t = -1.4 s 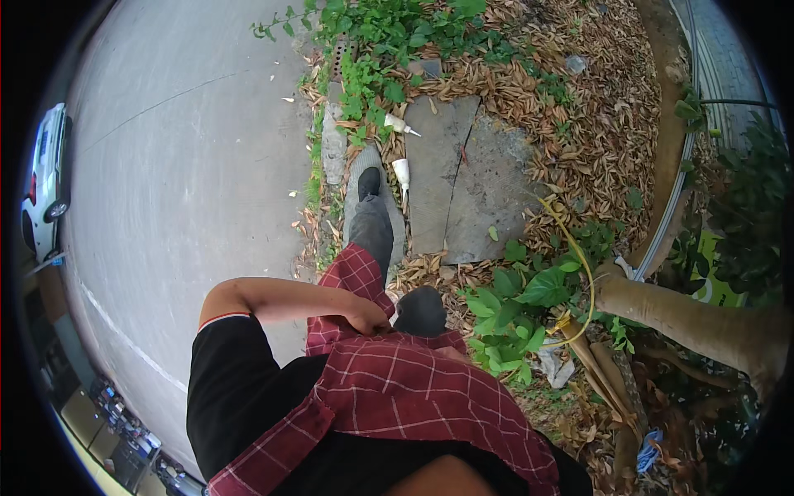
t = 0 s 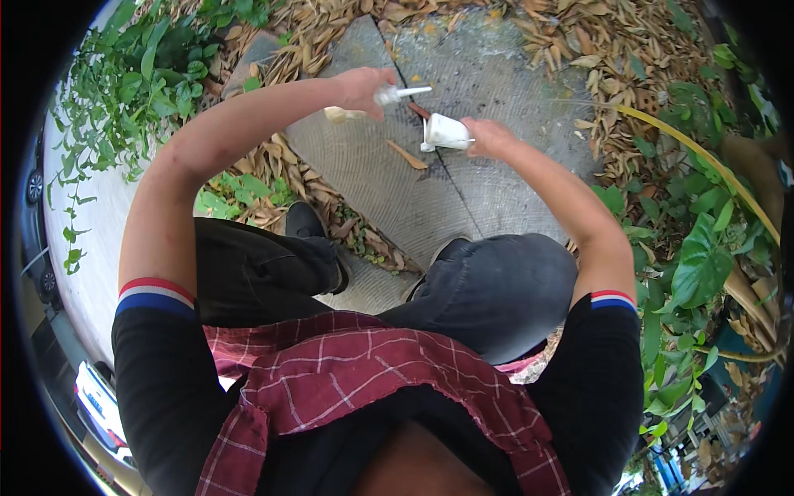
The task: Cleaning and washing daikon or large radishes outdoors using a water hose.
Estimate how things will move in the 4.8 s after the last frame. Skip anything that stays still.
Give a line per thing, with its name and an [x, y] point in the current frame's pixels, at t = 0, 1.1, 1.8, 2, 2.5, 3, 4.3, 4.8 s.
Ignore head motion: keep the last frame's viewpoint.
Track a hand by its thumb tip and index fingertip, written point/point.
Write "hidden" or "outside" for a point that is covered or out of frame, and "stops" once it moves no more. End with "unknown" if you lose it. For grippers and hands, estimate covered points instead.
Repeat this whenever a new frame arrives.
white plastic squeeze bottle: [447, 133] [497, 131] [497, 131] [497, 131] [497, 131] [497, 131] [550, 110] [546, 106]
cream plastic squeeze bottle: [344, 114] [534, 109] [567, 115] [557, 129] [558, 123] [551, 101] [521, 80] [523, 89]
white pointed nozzle cap: [396, 94] [455, 139] stops
white pointed nozzle cap: hidden [586, 211] [617, 159] [617, 159] [581, 153] [561, 150] [558, 159] [558, 159]
left hand: [377, 119]/[388, 85] [553, 113]/[550, 97] [580, 97]/[568, 100] [573, 107]/[576, 110] [573, 101]/[563, 115] [541, 116]/[553, 93] [516, 98]/[519, 70] [514, 107]/[525, 80]
right hand: [467, 153]/[467, 130] [545, 153]/[552, 157] [558, 120]/[568, 117] [544, 138]/[559, 130] [543, 127]/[558, 126] [519, 140]/[533, 150] [523, 108]/[548, 118] [524, 107]/[550, 116]

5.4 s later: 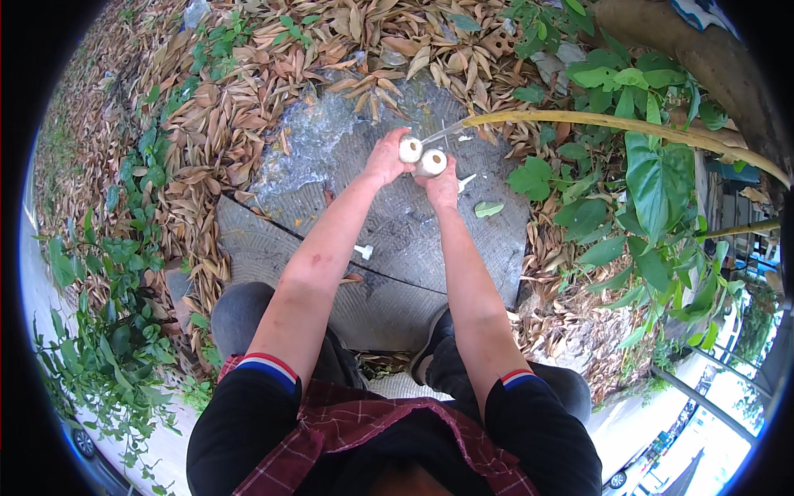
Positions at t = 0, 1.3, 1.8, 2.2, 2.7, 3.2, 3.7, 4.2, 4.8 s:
white plastic squeeze bottle: [432, 164] [432, 172] [432, 172] [432, 172] [432, 172] [432, 172] [432, 172] [431, 168] [414, 149]
cream plastic squeeze bottle: [409, 150] [465, 127] [468, 96] [465, 88] [438, 79] [447, 64] [459, 91] [473, 143] [488, 142]
left hand: [413, 168]/[407, 137] [477, 142]/[462, 107] [367, 188]/[337, 166] [373, 196]/[335, 171] unknown
right hand: [420, 178]/[442, 159] [495, 119]/[462, 116] [464, 99]/[479, 76] [461, 91]/[473, 67] [441, 78]/[453, 57] [445, 66]/[458, 44] [455, 95]/[467, 67] [472, 148]/[488, 125] [485, 150]/[506, 131]

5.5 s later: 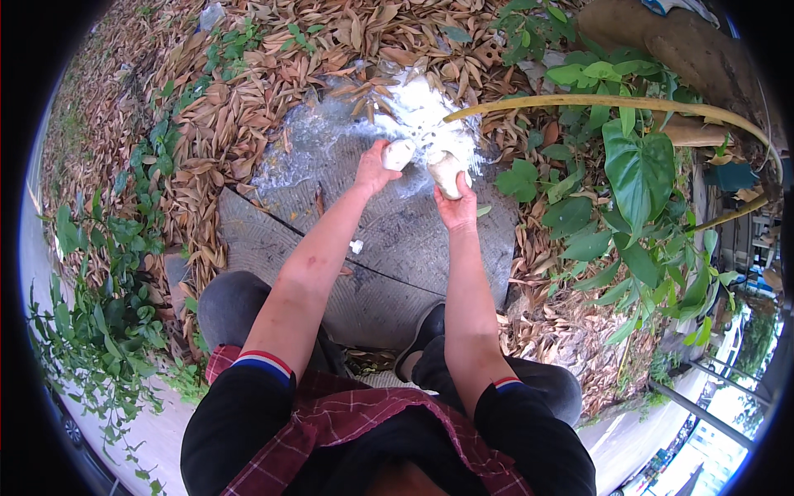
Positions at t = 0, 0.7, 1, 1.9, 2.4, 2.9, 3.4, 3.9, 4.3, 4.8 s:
white plastic squeeze bottle: [397, 154] [395, 150] [366, 141] [372, 142] [344, 119] [289, 132] [300, 120] [250, 57] [275, 28] [277, 36]
cream plastic squeeze bottle: [447, 174] [426, 166] [415, 161] [406, 156] stops
left hand: [399, 176]/[389, 145] [399, 173]/[386, 140] [376, 163]/[357, 134] [383, 161]/[363, 133] [348, 166]/[325, 132] [409, 176]/[403, 125] [439, 176]/[444, 138] [420, 159]/[424, 116] [386, 151]/[381, 113] [318, 115]/[301, 82]
right hand: [465, 172]/[455, 169] [430, 176]/[441, 164] [410, 172]/[420, 157] [401, 169]/[425, 163] [357, 115]/[379, 100] [299, 138]/[298, 105] [301, 127]/[312, 91] [253, 57]/[265, 29] [274, 34]/[286, 6] [281, 40]/[305, 15]

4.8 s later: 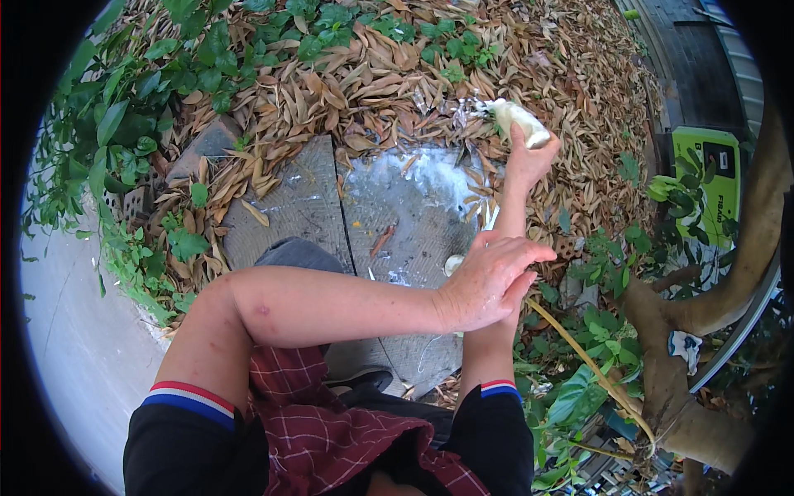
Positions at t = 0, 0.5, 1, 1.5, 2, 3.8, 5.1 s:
white plastic squeeze bottle: [521, 124] [492, 107] [482, 148] [460, 179] [461, 181] [539, 199] [271, 103]
cream plastic squeeze bottle: [455, 265] [455, 265] [455, 265] [455, 265] [468, 217] [465, 102] [477, 177]
left hand: [529, 282]/[551, 264] [535, 299]/[557, 283] [539, 275]/[559, 253] [487, 202]/[468, 170] [488, 207]/[467, 164] [548, 239]/[522, 175] [296, 121]/[296, 104]
right hand: [517, 126]/[544, 134] [484, 116]/[512, 125] [494, 156]/[507, 161] [445, 247]/[453, 246] [447, 226]/[471, 231] [470, 106]/[484, 106] [463, 188]/[486, 177]

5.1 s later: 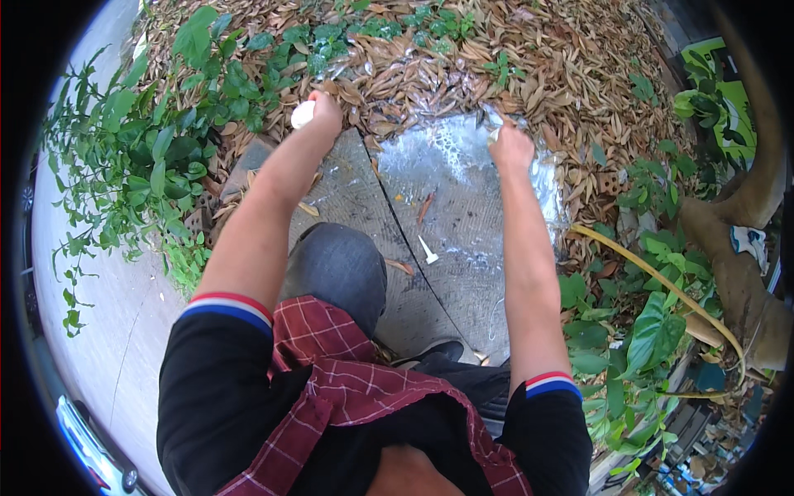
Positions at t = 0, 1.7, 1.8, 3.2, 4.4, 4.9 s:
white plastic squeeze bottle: [304, 115] [538, 223] [538, 224] [537, 226] [523, 231] [537, 225]
cream plastic squeeze bottle: [494, 125] [462, 285] stops
left hand: [329, 125]/[326, 112] [531, 239]/[549, 223] [533, 242]/[551, 225] [552, 229]/[554, 217] [547, 217]/[545, 215] [556, 210]/[555, 205]
right hand: [491, 145]/[509, 130] [551, 211]/[557, 208] [553, 211]/[558, 210] [531, 223]/[553, 216] [531, 235]/[544, 214] [532, 224]/[554, 210]

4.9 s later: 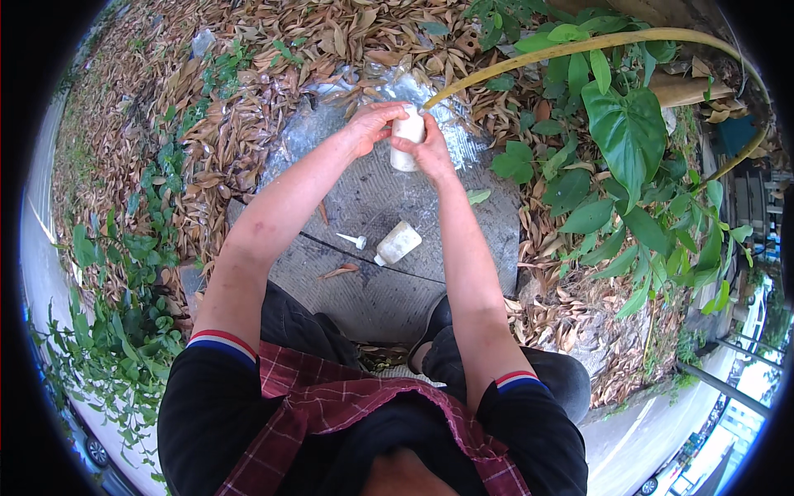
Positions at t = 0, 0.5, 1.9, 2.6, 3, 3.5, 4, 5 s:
white plastic squeeze bottle: [406, 139] [404, 143] [424, 132] [404, 130] [397, 116] [339, 76] [156, 196] [295, 124]
left hand: [405, 110]/[407, 107] [405, 114]/[409, 110] [420, 148]/[421, 110] [408, 147]/[407, 127] [378, 114]/[386, 134] [352, 106]/[335, 62] [171, 161]/[159, 156] [246, 102]/[270, 88]
right hand: [394, 143]/[412, 112] [399, 146]/[410, 115] [409, 137]/[434, 122] [403, 128]/[413, 120] [382, 118]/[415, 96] [321, 71]/[342, 47] [417, 222]/[406, 203] [405, 244]/[402, 219]

